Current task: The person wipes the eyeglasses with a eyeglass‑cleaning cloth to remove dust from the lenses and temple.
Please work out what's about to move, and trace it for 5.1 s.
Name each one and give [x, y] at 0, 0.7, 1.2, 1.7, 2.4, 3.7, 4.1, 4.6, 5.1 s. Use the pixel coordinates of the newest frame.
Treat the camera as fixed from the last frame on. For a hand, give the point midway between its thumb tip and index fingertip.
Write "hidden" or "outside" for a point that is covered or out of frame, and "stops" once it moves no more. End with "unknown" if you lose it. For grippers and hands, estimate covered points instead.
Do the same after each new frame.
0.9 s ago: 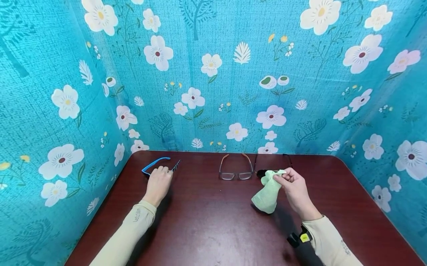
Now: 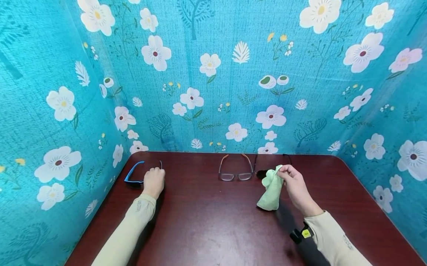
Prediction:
clear-lens eyeglasses with orange temples: [236, 174] [236, 174] [236, 174] [236, 174] [235, 174] [234, 156] [240, 157] [245, 160] [246, 160]
light green cleaning cloth: [271, 190] [268, 180] [271, 179] [277, 184] [275, 185] [275, 184] [253, 187] [237, 187] [238, 186]
left hand: [165, 177] [170, 175] [211, 176] [222, 176] [225, 176] [221, 162] [227, 165] [233, 169] [233, 170]
right hand: [281, 172] [278, 167] [289, 161] [288, 163] [287, 165] [286, 163] [264, 168] [252, 170] [253, 170]

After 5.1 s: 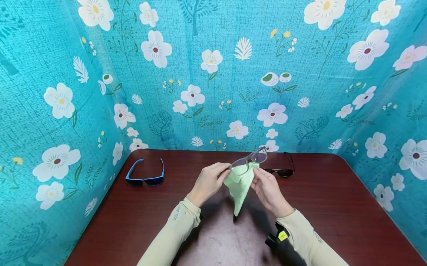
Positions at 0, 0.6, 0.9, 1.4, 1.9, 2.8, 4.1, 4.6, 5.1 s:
clear-lens eyeglasses with orange temples: [249, 160] [251, 164] [253, 165] [253, 167] [252, 161] [251, 164] [240, 159] [242, 167] [246, 170]
light green cleaning cloth: [240, 185] [239, 181] [240, 179] [240, 181] [239, 179] [239, 180] [244, 188] [256, 179] [251, 180]
left hand: [235, 169] [235, 170] [237, 171] [237, 171] [239, 169] [237, 169] [225, 164] [226, 170] [229, 171]
right hand: [255, 169] [254, 169] [253, 168] [254, 169] [252, 168] [253, 170] [263, 170] [275, 165] [269, 166]

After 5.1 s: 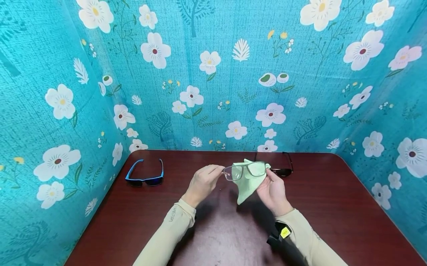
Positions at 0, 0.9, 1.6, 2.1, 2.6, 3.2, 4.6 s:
clear-lens eyeglasses with orange temples: [244, 169] [245, 170] [241, 169] [242, 170] [236, 164] [240, 165] [243, 166]
light green cleaning cloth: [250, 180] [250, 179] [252, 178] [245, 181] [264, 177] [257, 174] [253, 163]
right hand: [267, 165] [267, 166] [268, 167] [263, 167] [284, 162] [269, 165] [254, 173]

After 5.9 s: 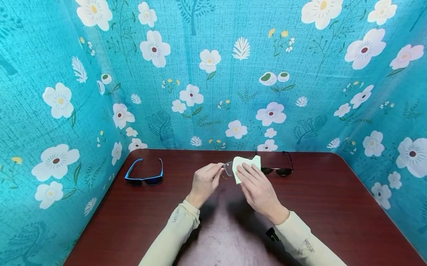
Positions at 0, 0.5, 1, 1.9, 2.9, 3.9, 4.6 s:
clear-lens eyeglasses with orange temples: [233, 168] [245, 165] [239, 164] [239, 167] [236, 165] [233, 161] [227, 156]
light green cleaning cloth: [245, 166] [251, 172] [248, 183] [256, 182] [261, 193] [261, 194] [262, 197]
left hand: [229, 167] [230, 168] [223, 165] [221, 168] [218, 165] [217, 163] [212, 158]
right hand: [241, 178] [235, 180] [252, 172] [270, 164] [265, 172] [264, 168] [266, 171]

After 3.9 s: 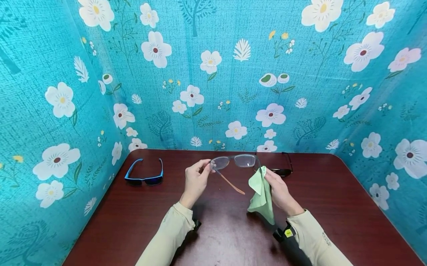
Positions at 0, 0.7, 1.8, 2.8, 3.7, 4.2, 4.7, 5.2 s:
clear-lens eyeglasses with orange temples: [233, 161] [228, 156] [220, 150] [227, 152] [233, 153] [233, 153] [226, 150] [226, 149]
light green cleaning cloth: [261, 194] [261, 197] [262, 200] [253, 196] [240, 187] [242, 202] [248, 206] [252, 205]
left hand: [217, 164] [213, 159] [204, 155] [212, 160] [222, 164] [224, 166] [217, 164] [218, 163]
right hand: [264, 169] [266, 172] [268, 174] [251, 175] [234, 169] [229, 174] [236, 178] [239, 179]

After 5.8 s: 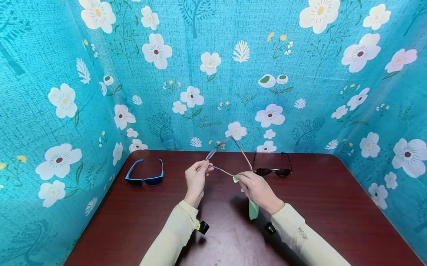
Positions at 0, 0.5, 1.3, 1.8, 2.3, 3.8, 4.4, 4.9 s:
clear-lens eyeglasses with orange temples: [221, 147] [216, 145] [215, 166] [208, 177] [197, 173] [192, 172] stops
light green cleaning cloth: [252, 204] [254, 201] [267, 195] [273, 196] [279, 192] [298, 187] stops
left hand: [212, 161] [205, 158] [205, 174] [200, 181] [189, 185] [252, 174] [258, 174] [259, 176]
right hand: [240, 180] [247, 180] [269, 174] [274, 176] [285, 171] [317, 164] stops

